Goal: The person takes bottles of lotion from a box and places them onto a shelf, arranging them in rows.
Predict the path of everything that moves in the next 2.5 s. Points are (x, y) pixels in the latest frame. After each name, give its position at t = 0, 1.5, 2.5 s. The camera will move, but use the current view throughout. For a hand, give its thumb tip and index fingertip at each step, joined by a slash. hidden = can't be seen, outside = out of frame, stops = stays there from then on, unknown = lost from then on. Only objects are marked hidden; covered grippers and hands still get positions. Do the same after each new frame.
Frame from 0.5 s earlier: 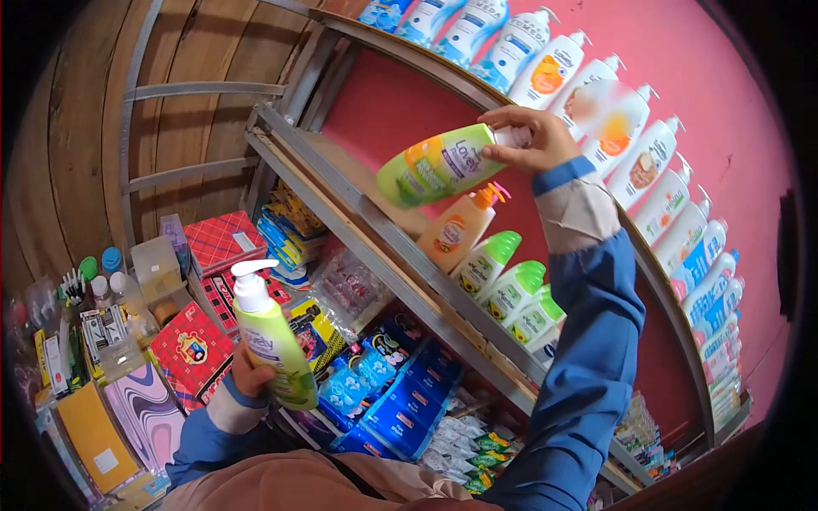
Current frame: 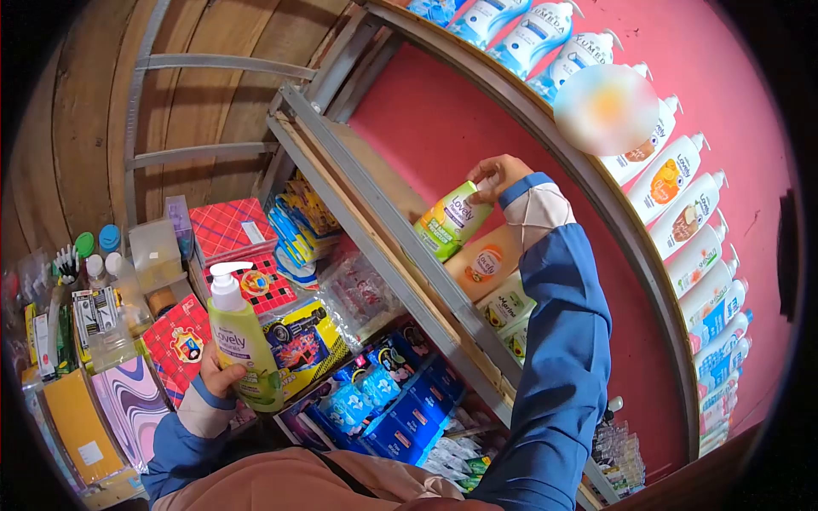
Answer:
green Lovely lotion pump bottle: (243, 345) (456, 146) (462, 216)
left hand: (242, 371)/(247, 331) (452, 167)/(447, 129) (442, 242)/(457, 178)
right hand: (474, 199)/(473, 183) (491, 129)/(487, 105) (497, 182)/(488, 179)

